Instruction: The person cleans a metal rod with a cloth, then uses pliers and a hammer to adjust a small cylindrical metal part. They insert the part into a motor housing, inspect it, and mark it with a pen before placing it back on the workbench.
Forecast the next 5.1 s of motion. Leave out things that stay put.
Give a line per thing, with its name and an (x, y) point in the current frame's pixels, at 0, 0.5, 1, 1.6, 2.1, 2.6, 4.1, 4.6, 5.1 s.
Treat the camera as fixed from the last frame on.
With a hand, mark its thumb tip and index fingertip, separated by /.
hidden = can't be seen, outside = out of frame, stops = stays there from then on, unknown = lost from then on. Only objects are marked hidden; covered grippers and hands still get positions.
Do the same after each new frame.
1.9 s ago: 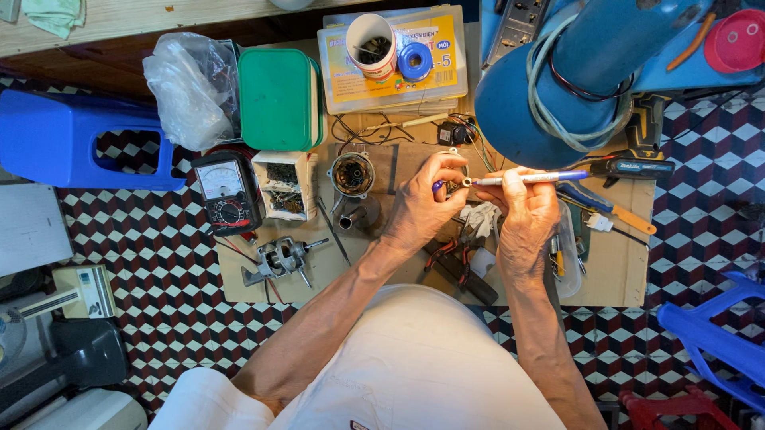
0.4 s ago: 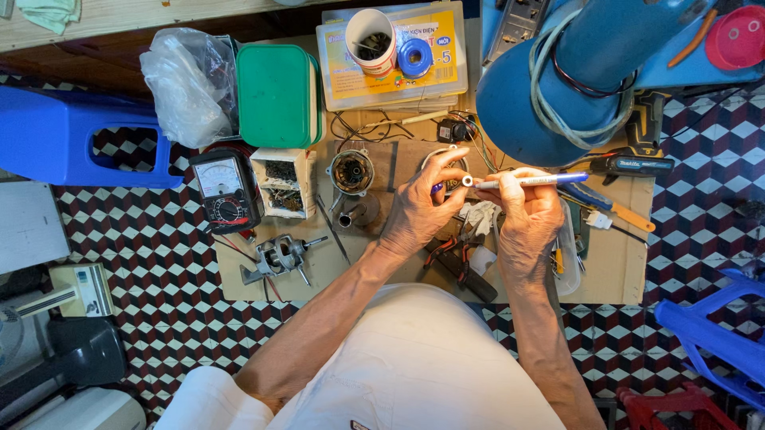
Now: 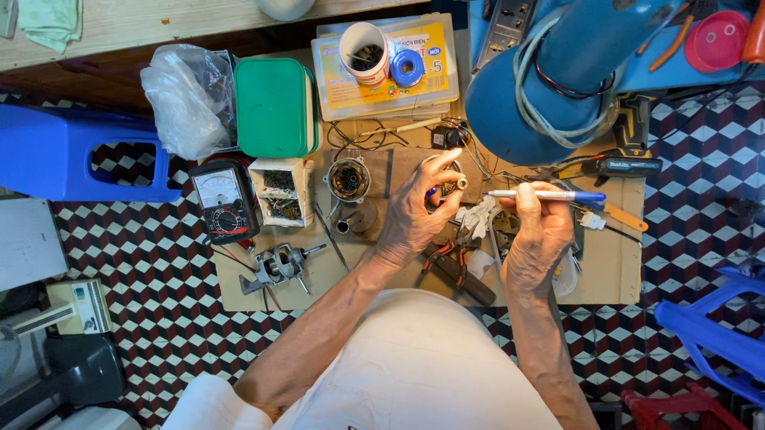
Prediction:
white and blue marker pen: (546, 195) (550, 230) (494, 249) (461, 235) (480, 222) (489, 221) hidden hidden hidden
blue pen cap: (430, 195) hidden hidden hidden (443, 198) (455, 207) hidden hidden hidden
left hand: (461, 195)/(456, 149) (474, 197)/(469, 178) (443, 175)/(447, 160) (438, 171)/(442, 158) (438, 179)/(440, 163) (442, 194)/(444, 179) (239, 184)/(240, 170) (429, 209)/(425, 200) (426, 192)/(424, 182)
right hand: (526, 189)/(521, 186) (533, 221)/(534, 211) (477, 245)/(482, 229) (445, 231)/(454, 216) (465, 221)/(469, 207) (466, 219)/(465, 210) outside (485, 253)/(494, 243) (516, 260)/(522, 250)

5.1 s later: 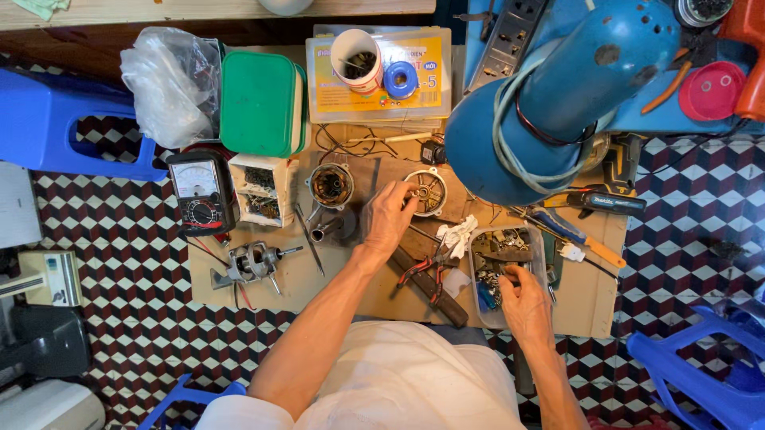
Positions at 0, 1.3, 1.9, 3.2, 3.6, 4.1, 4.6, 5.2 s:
small cylindrical metal bushing: hidden (406, 200) (424, 193) stops
right hand: (502, 278)/(509, 268) (455, 260)/(460, 251) (481, 279)/(486, 272) stops

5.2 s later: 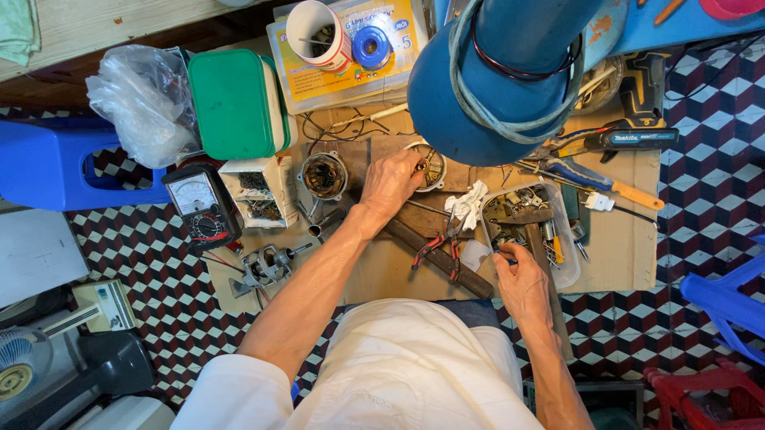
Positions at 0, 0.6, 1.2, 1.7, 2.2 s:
wooden-handled hammer: (546, 274) (546, 276) (555, 266) (548, 265) (542, 299)
left hand: (418, 176)/(415, 164) (417, 177)/(418, 162) (402, 189)/(402, 176) (407, 220)/(407, 208) (409, 205)/(412, 201)
right hand: (497, 256)/(503, 246) (515, 251)/(537, 239) (532, 255)/(549, 243) (531, 249)/(555, 240) (526, 270)/(531, 270)

